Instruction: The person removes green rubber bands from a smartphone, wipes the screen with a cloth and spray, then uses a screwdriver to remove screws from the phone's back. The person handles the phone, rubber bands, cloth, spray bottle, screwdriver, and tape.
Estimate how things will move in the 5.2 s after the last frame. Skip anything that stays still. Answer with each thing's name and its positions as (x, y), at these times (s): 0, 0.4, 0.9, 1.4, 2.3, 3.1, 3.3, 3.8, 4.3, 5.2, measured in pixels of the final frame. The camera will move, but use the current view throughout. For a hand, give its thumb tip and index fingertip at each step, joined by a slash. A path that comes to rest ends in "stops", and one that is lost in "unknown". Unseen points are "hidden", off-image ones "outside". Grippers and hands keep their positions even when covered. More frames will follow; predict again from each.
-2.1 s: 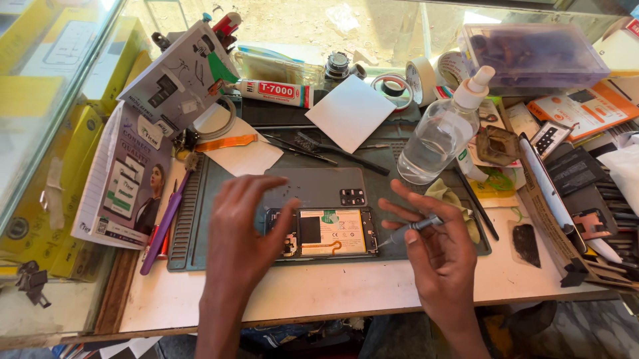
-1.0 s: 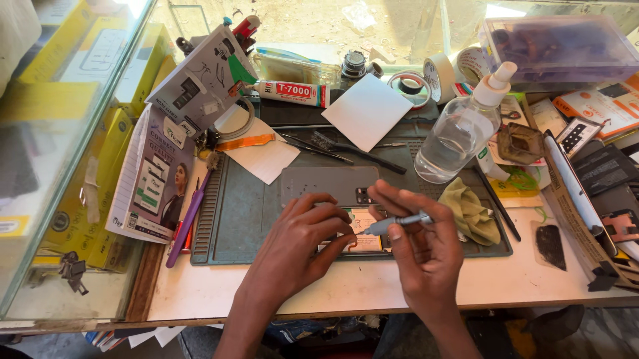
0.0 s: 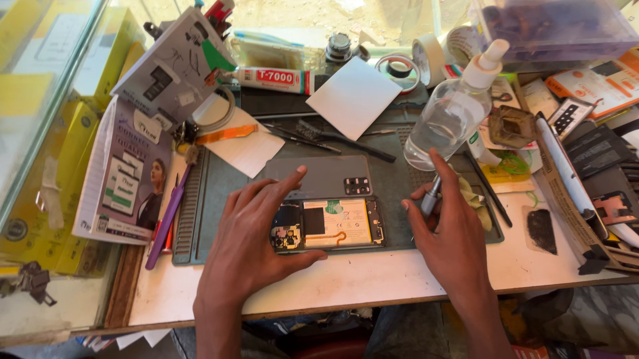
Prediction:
small gray precision screwdriver: (429, 201) (412, 202) (418, 197) stops
cream masking tape roll: (428, 60) (428, 60) (428, 60) (428, 60) (430, 53) outside (503, 138) (366, 261) (398, 270) (383, 283)
left hand: (320, 257)/(298, 166) (298, 267)/(280, 180) (299, 258)/(285, 193) (283, 235)/(267, 197) (274, 217)/(261, 189) (271, 216)/(262, 193) (304, 256)/(296, 236) (360, 273)/(366, 273) (391, 327)/(387, 278) (378, 310)/(377, 293)
right hand: (408, 208)/(436, 151) (407, 213)/(417, 182) (375, 221)/(382, 180) (342, 203)/(333, 148) (400, 57)/(412, 21) outside (525, 140)/(521, 85) (406, 306)/(410, 233) (429, 290)/(396, 244) (428, 297)/(393, 242)

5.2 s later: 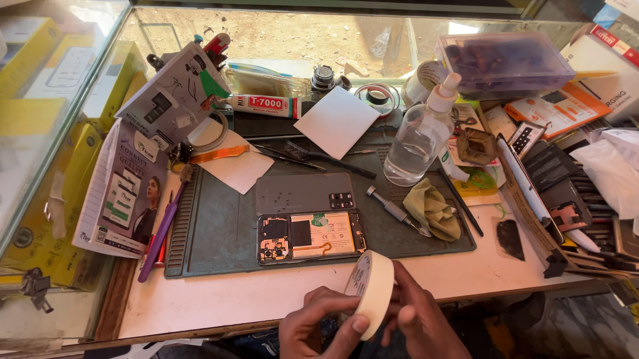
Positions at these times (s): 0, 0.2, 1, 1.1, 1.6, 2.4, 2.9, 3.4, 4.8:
cream masking tape roll: (368, 295) (367, 290) (370, 305) (371, 310) (368, 321) (380, 329) (382, 330) (378, 334) (385, 337)
left hand: (364, 321)/(363, 305) (350, 315)/(355, 301) (350, 327)/(343, 305) (352, 331)/(346, 311) (347, 342)/(342, 321) outside/(348, 331) outside/(348, 337) outside/(339, 335) outside/(340, 343)
right hand: (409, 305)/(378, 256) (368, 334)/(380, 245) (364, 350)/(368, 255) (367, 355)/(367, 258) (366, 356)/(360, 268) (382, 356)/(368, 282) (382, 355)/(370, 280) (371, 357)/(360, 284) (379, 356)/(370, 284)

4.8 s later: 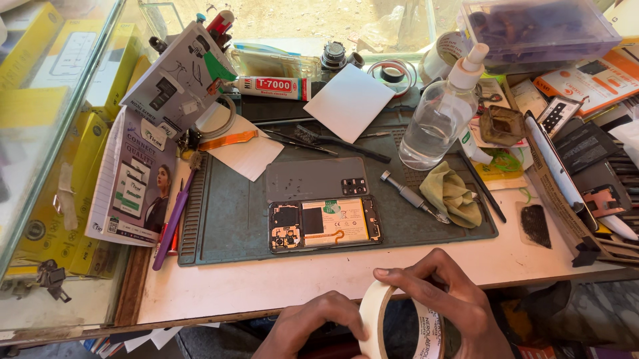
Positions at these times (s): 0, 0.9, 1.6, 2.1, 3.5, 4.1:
cream masking tape roll: (401, 324) (400, 315) (400, 326) (407, 331) (345, 272) (331, 276)
left hand: (357, 353)/(356, 329) (363, 351)/(353, 331) (353, 339)/(351, 317) (345, 336)/(346, 329) (373, 312)/(365, 296) (365, 307)/(359, 292)
right hand: (396, 343)/(386, 271) (394, 339)/(387, 264) (387, 351)/(379, 272) outside/(377, 279) (391, 303)/(393, 286) (377, 295)/(388, 283)

